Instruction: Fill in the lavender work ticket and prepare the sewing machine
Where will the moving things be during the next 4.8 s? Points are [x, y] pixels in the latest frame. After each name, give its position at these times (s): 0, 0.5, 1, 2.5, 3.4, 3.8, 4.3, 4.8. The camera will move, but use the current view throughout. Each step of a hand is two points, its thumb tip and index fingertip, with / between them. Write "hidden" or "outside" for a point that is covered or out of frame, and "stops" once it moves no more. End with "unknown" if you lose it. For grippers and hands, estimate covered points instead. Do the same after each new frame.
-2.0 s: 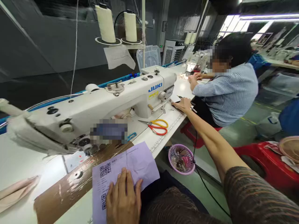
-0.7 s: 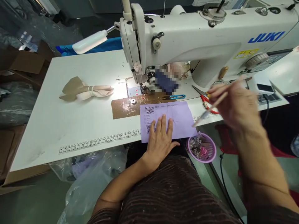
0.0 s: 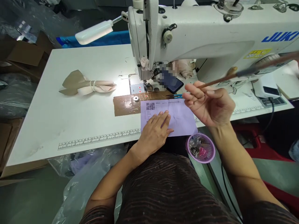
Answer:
lavender paper work ticket: [168, 118] [163, 123] [160, 123] stops
long brown and gray pen: [243, 73] [175, 103] [174, 102] [178, 101] [178, 101] [179, 101] [170, 116] [169, 116]
left hand: [171, 131]/[169, 119] [172, 135]/[167, 123] [165, 133]/[161, 123] [164, 131]/[161, 122] [164, 131]/[161, 123] [164, 131]/[161, 123] [159, 132]/[161, 125] [164, 133]/[161, 125]
right hand: [205, 83]/[192, 91] [157, 98]/[157, 105] [159, 104]/[158, 111] [165, 106]/[166, 113] [166, 105]/[167, 112] [168, 104]/[167, 111] [160, 114]/[156, 120] [162, 106]/[161, 107]

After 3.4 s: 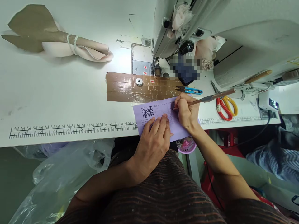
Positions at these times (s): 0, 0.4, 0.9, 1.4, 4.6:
lavender paper work ticket: [164, 119] [164, 119] [164, 119] [164, 119] [101, 178]
long brown and gray pen: [204, 100] [205, 101] [193, 119] [188, 118] hidden
left hand: [170, 132]/[168, 121] [170, 132]/[168, 121] [165, 132]/[168, 123] [170, 135]/[168, 124] [122, 170]/[124, 163]
right hand: [180, 101]/[180, 109] [183, 100]/[180, 108] [172, 112]/[166, 119] [178, 102]/[176, 102] [94, 168]/[93, 164]

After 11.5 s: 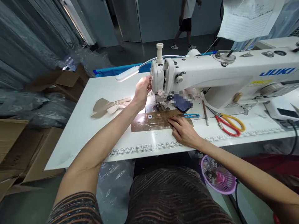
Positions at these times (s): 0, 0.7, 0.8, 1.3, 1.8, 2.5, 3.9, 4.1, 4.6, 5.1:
blue thread snips: [189, 116] [184, 117] [184, 117] [182, 123] [167, 130] [163, 131] [192, 117] stops
left hand: [149, 77]/[153, 83] [158, 113]/[157, 118] [160, 122]/[160, 126] [164, 145]/[167, 144] [159, 136]/[162, 135] [156, 137]/[159, 137] [160, 125]/[165, 124] [154, 117]/[155, 118] [152, 107]/[153, 108] [154, 107]/[156, 108]
right hand: [173, 129]/[167, 122] [184, 118]/[182, 114] [183, 118]/[181, 116] [185, 118]/[182, 131] [165, 124]/[165, 136] [160, 126]/[161, 137] [165, 128]/[166, 132] [165, 119]/[165, 122] [165, 110]/[165, 110] [163, 108]/[163, 109]

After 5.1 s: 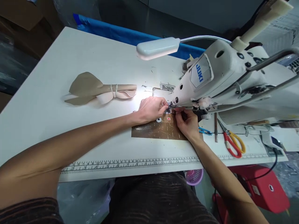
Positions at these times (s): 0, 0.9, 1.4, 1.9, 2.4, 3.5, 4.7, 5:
left hand: [165, 108]/[164, 109] [166, 108]/[164, 110] [165, 108]/[164, 110] [164, 108]/[164, 111] [165, 108]/[165, 111] [167, 107]/[165, 109] [156, 94]/[155, 96] [154, 86]/[153, 88]
right hand: [177, 112]/[174, 112] [175, 113]/[169, 110] [175, 113]/[169, 110] [175, 113]/[169, 110] [175, 114]/[169, 110] [171, 109]/[170, 111] [174, 123]/[166, 118] [175, 123]/[167, 118]

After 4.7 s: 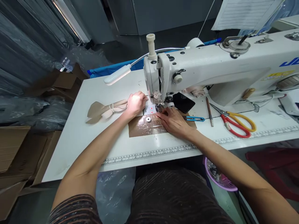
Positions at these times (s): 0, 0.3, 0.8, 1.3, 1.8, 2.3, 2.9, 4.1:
tied bundle of beige and pink fabric: [107, 110] [107, 110] [107, 110] [107, 110] [107, 110] [105, 110] [117, 133] [119, 134]
left hand: [143, 100]/[145, 102] [141, 95]/[142, 97] [151, 145]/[159, 137] unknown
right hand: [161, 119]/[156, 116] [162, 119]/[157, 116] [160, 118]/[156, 116] [172, 128]/[166, 125] [171, 127]/[165, 126] [139, 137]/[135, 136] [106, 133]/[110, 131] [110, 139]/[116, 133]

